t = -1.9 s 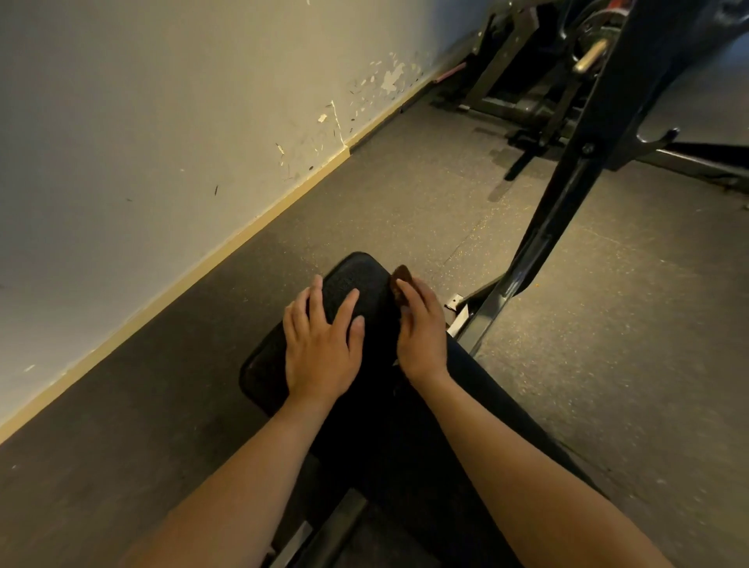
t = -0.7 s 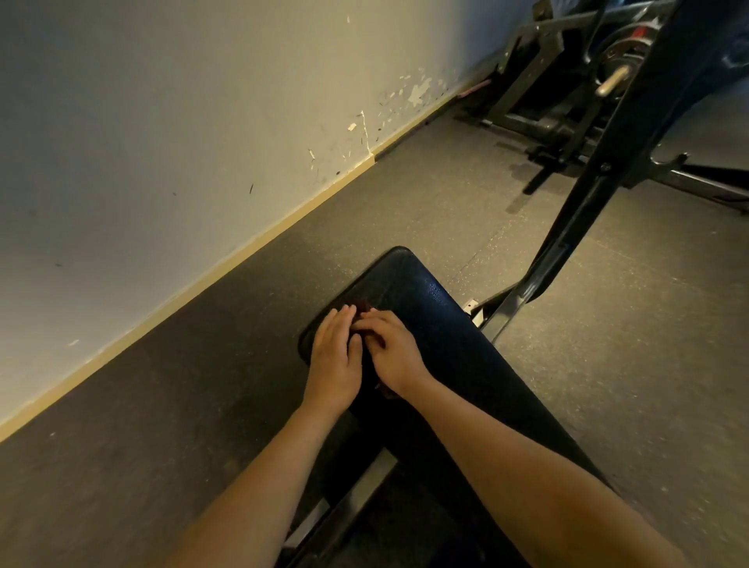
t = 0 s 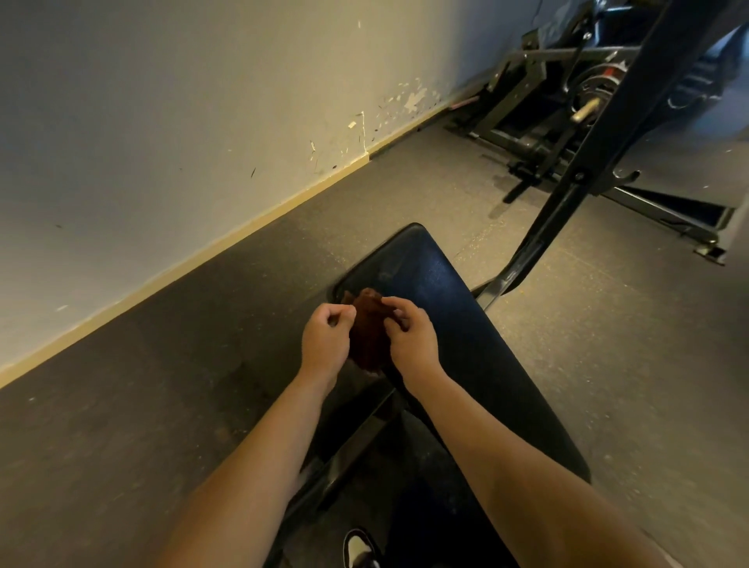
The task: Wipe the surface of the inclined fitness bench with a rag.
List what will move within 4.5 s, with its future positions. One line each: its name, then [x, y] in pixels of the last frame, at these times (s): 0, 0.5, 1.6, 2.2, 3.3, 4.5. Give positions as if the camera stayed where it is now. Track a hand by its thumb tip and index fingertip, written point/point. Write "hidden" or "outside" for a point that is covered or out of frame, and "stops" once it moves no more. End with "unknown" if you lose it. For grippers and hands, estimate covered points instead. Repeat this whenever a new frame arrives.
reddish-brown rag: [369, 328] [378, 317] [405, 247] [388, 249] [377, 261] [382, 248]
left hand: [349, 305]/[353, 308] [350, 290]/[357, 281] [374, 282]/[364, 256] [374, 278]/[366, 259] [373, 276]/[364, 258] [364, 269]/[364, 260]
right hand: [388, 320]/[382, 298] [404, 308]/[396, 295] [402, 252]/[400, 239] [390, 260]/[387, 244] [379, 277]/[372, 259] [386, 235]/[383, 224]

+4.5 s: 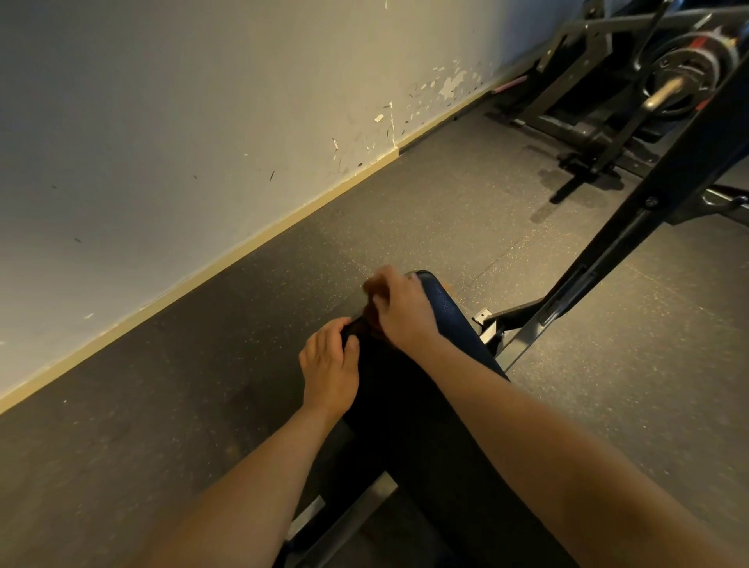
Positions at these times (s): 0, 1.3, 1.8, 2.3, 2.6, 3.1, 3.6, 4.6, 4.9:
reddish-brown rag: [373, 312] [346, 317] [358, 311] [307, 364] [315, 376] [319, 396] [320, 381] [413, 350] [425, 299]
left hand: [351, 338]/[352, 323] [345, 330]/[341, 318] [349, 334]/[345, 316] [291, 371]/[297, 352] [291, 387]/[295, 373] [292, 395]/[303, 376] [297, 395]/[305, 377] [392, 334]/[394, 313] [393, 331]/[390, 312]
right hand: [379, 294]/[376, 279] [354, 307]/[348, 310] [369, 291]/[370, 298] [299, 355]/[297, 353] [309, 398]/[290, 370] [325, 430]/[301, 406] [326, 393]/[313, 372] [414, 359]/[409, 336] [424, 303]/[423, 280]

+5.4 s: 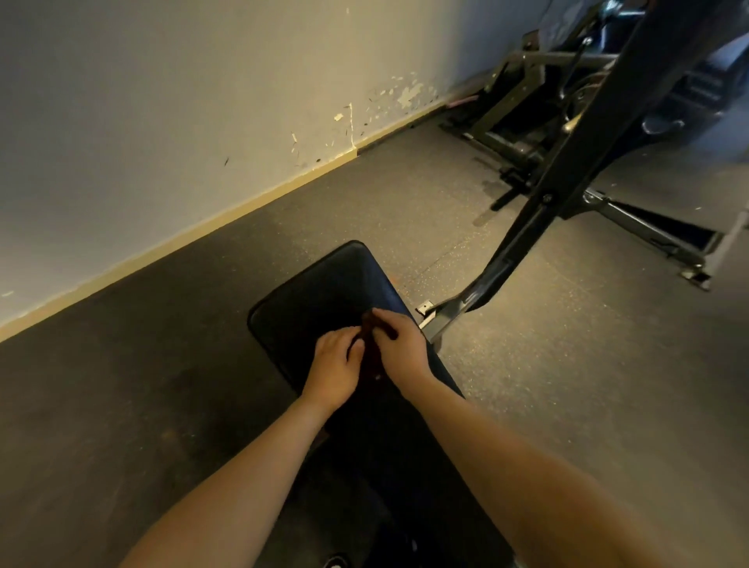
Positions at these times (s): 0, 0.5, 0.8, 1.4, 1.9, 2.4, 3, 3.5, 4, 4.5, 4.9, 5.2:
reddish-brown rag: [371, 343] [465, 536] outside outside outside outside outside [473, 287] [366, 243] [379, 251] [394, 274] [377, 256]
left hand: [359, 340]/[362, 330] [464, 503]/[469, 502] outside outside outside outside outside/[745, 392] [484, 296]/[464, 283] [381, 276]/[358, 270] [388, 279]/[363, 273] [391, 282]/[369, 272] [403, 297]/[380, 289]
right hand: [381, 329]/[374, 311] [478, 515]/[473, 488] outside outside outside outside outside/[748, 388] [474, 283]/[459, 273] [364, 244]/[353, 236] [379, 248]/[368, 239] [394, 279]/[383, 269] [380, 261]/[367, 248]

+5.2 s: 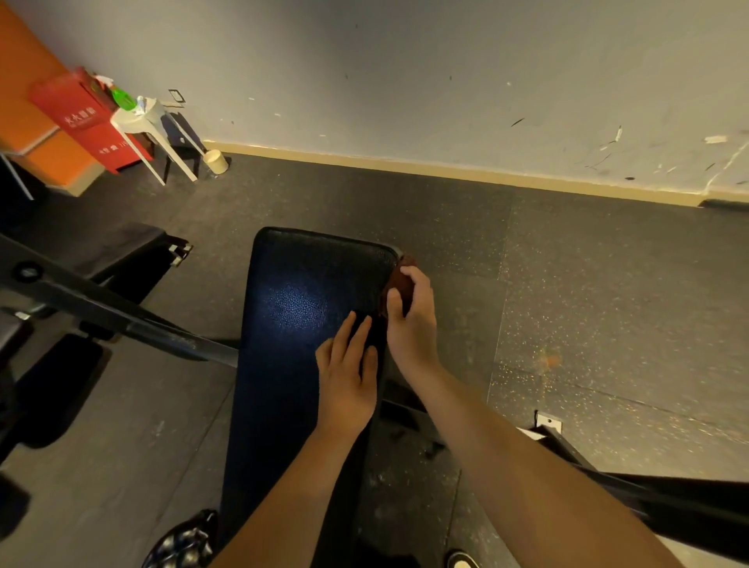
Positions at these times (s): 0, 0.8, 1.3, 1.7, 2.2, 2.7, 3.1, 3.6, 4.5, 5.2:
reddish-brown rag: [399, 287] [382, 415] [363, 472] [347, 554] outside outside outside outside outside outside
left hand: [370, 348]/[366, 318] [363, 447]/[358, 412] [343, 512]/[342, 478] outside/[329, 548] outside outside outside outside outside outside
right hand: [395, 293]/[401, 269] [373, 420]/[377, 402] [366, 458]/[365, 450] [351, 541]/[352, 527] outside outside outside outside outside outside

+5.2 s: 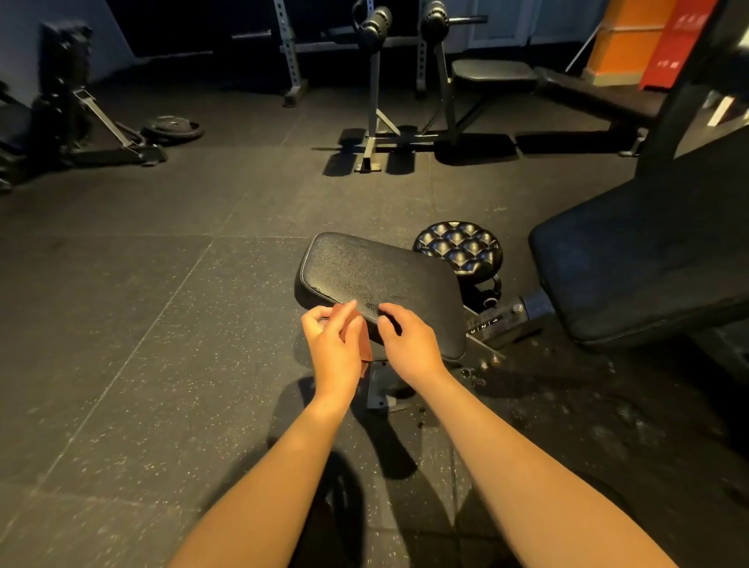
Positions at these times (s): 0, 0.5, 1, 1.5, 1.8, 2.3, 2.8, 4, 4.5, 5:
reddish-brown rag: [360, 340] [394, 328] [439, 312] outside outside outside outside outside outside outside
left hand: [361, 319]/[359, 304] [425, 341]/[414, 341] [441, 275]/[447, 264] outside outside outside outside outside outside outside
right hand: [383, 317]/[379, 306] [443, 336]/[434, 329] [460, 278]/[439, 275] outside outside outside outside outside outside outside

